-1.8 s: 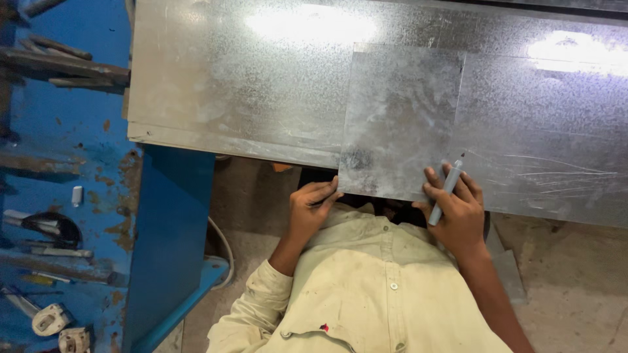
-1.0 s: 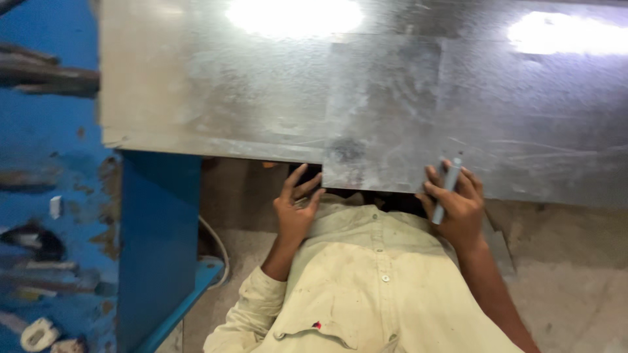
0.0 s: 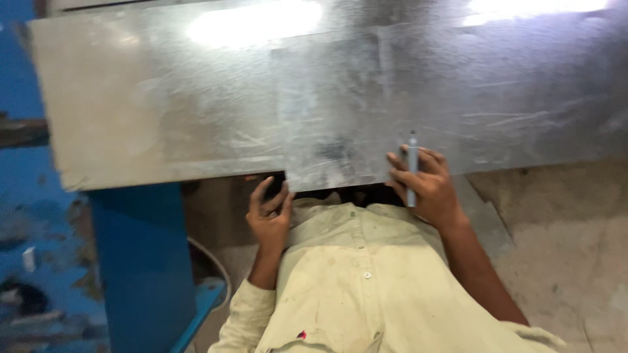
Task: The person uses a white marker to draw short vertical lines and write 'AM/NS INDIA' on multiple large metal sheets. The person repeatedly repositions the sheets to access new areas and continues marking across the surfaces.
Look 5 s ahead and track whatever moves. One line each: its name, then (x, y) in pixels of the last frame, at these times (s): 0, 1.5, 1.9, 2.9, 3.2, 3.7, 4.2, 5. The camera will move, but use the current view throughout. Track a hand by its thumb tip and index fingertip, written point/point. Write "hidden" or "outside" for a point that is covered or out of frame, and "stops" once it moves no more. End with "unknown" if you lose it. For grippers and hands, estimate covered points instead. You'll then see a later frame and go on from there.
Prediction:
light grey marker pen: (412, 170) (443, 65) (433, 67) (446, 59) (435, 54) (430, 60) (450, 66) (440, 193)
small rectangular metal template plate: (334, 113) (348, 114) stops
left hand: (292, 194)/(271, 176) (392, 190)/(393, 164) stops
right hand: (393, 181)/(395, 174) (421, 49)/(426, 57) (413, 50)/(420, 57) (425, 41)/(425, 46) (413, 49)/(418, 41) (410, 56)/(417, 47) (424, 58)/(433, 52) (418, 180)/(427, 177)

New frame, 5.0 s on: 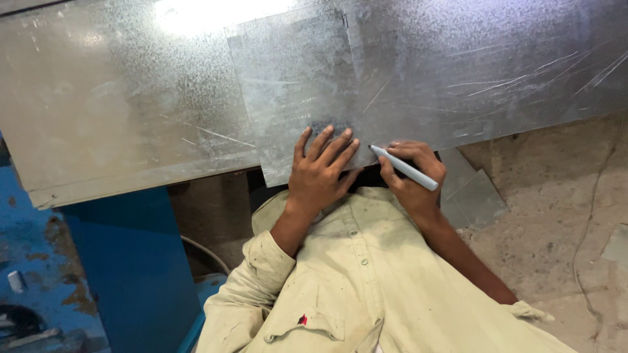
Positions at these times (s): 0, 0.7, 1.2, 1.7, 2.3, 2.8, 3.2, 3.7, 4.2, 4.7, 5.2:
light grey marker pen: (405, 168) (511, 151) (480, 128) (407, 145) (376, 150) (375, 160) (385, 167) (386, 161) stops
small rectangular metal template plate: (297, 101) (297, 101) (283, 118) (196, 120) (204, 116) (296, 102) (303, 95) (301, 87) (299, 85) (297, 86) (294, 86)
long galvanized metal strip stamped AM/NS INDIA: (456, 69) (466, 65) (401, 85) (373, 87) (369, 83) (388, 69) stops
left hand: (359, 167)/(356, 141) (332, 190)/(322, 186) (264, 188)/(268, 185) (181, 191)/(180, 189) (222, 141)/(170, 125) (291, 174)/(255, 128) (284, 186)/(269, 136) (283, 178)/(239, 113) (283, 176)/(233, 111) (278, 175)/(234, 113) (277, 176)/(234, 113)
right hand: (382, 157)/(391, 153) (482, 128)/(489, 125) (470, 127)/(472, 117) (405, 146)/(395, 130) (351, 167)/(357, 140) (355, 169)/(358, 148) (368, 158)/(369, 152) (366, 150)/(369, 146) (363, 150)/(367, 145) (362, 153)/(364, 148) (365, 153)/(369, 145)

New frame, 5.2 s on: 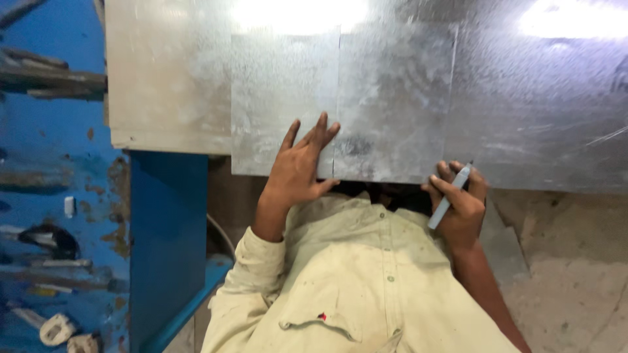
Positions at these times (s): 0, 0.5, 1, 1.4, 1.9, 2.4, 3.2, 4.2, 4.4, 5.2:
light grey marker pen: (449, 196) (464, 196) (463, 197) (461, 197) (459, 196) (539, 181) (486, 66) (482, 174) (480, 199) (513, 187)
left hand: (337, 183)/(322, 114) (336, 182)/(323, 117) (333, 182)/(336, 124) (336, 181)/(325, 117) (335, 179)/(324, 117) (367, 189)/(352, 121) (405, 191)/(423, 127) (408, 190)/(427, 125) (412, 191)/(429, 126) (403, 209)/(413, 182)
right hand: (428, 185)/(436, 178) (438, 191)/(446, 181) (439, 188)/(442, 179) (437, 187)/(443, 182) (437, 187)/(441, 182) (537, 172)/(524, 151) (478, 52)/(477, 61) (472, 158)/(473, 155) (471, 184)/(471, 183) (508, 176)/(512, 161)

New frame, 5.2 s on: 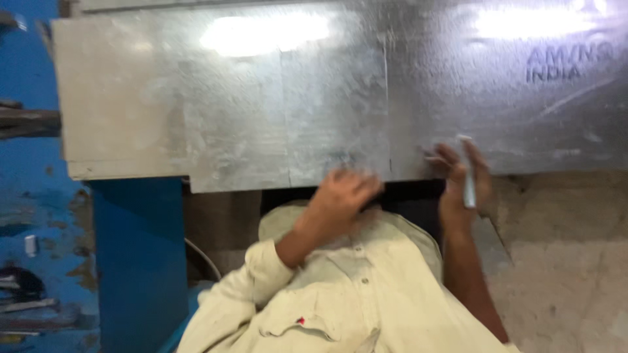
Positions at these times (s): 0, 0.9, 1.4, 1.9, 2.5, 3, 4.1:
light grey marker pen: (468, 175) (523, 160) (447, 171) (408, 186) (395, 177) (414, 174) (413, 176)
small rectangular metal template plate: (337, 114) (310, 125) (248, 132) (319, 132) (347, 121) (348, 117) (349, 114)
long galvanized metal strip stamped AM/NS INDIA: (417, 108) (391, 113) (353, 118) (376, 111) stops
left hand: (373, 209)/(377, 182) (235, 189)/(245, 197) (199, 177)/(174, 176) (310, 161)/(276, 140) (312, 206)/(300, 159) (310, 193)/(304, 159) (310, 191)/(305, 156)
right hand: (460, 165)/(464, 151) (511, 158)/(508, 149) (415, 183)/(428, 163) (379, 213)/(389, 172) (375, 197)/(372, 168) (380, 190)/(394, 161) (383, 186)/(395, 163)

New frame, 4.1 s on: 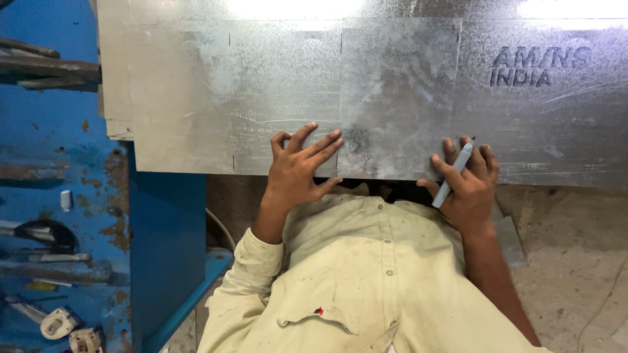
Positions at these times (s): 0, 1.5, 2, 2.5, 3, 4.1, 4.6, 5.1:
light grey marker pen: (453, 174) (474, 180) (479, 63) (477, 64) (486, 129) (508, 186) hidden hidden
small rectangular metal template plate: (398, 99) (412, 101) (412, 101) (412, 101) (412, 101) (412, 101) (390, 118) (344, 105)
long galvanized metal strip stamped AM/NS INDIA: (466, 103) (466, 103) (466, 103) (466, 103) (466, 103) (466, 103) (453, 126) (400, 112)
left hand: (340, 177)/(340, 139) (341, 183)/(339, 139) (405, 184)/(429, 127) (403, 182)/(429, 128) (406, 182)/(431, 127) (418, 183)/(430, 140) (263, 183)/(270, 180) (212, 171)/(218, 165)
right hand: (419, 180)/(436, 158) (446, 185)/(455, 165) (471, 49)/(467, 47) (469, 50)/(466, 47) (473, 119)/(475, 113) (497, 173)/(502, 162) unknown

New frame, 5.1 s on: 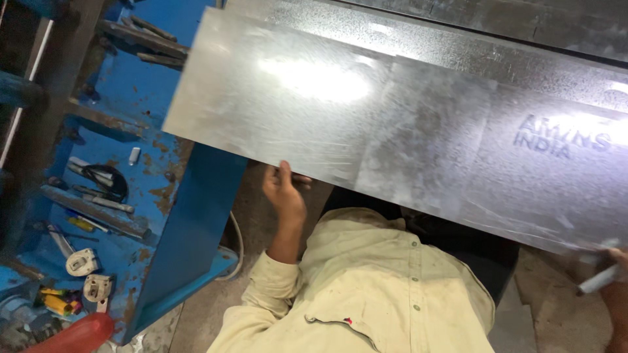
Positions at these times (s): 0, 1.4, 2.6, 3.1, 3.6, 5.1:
light grey marker pen: hidden (499, 232) (504, 214) (506, 215) (507, 215) (519, 241)
small rectangular metal template plate: (425, 140) (459, 157) (470, 141) stops
long galvanized metal strip stamped AM/NS INDIA: (491, 159) (539, 164) stops
left hand: (284, 161)/(290, 158) (410, 177)/(388, 135) (393, 201)/(405, 159) (393, 200)/(405, 160) (397, 199)/(407, 160) (390, 200)/(407, 163)

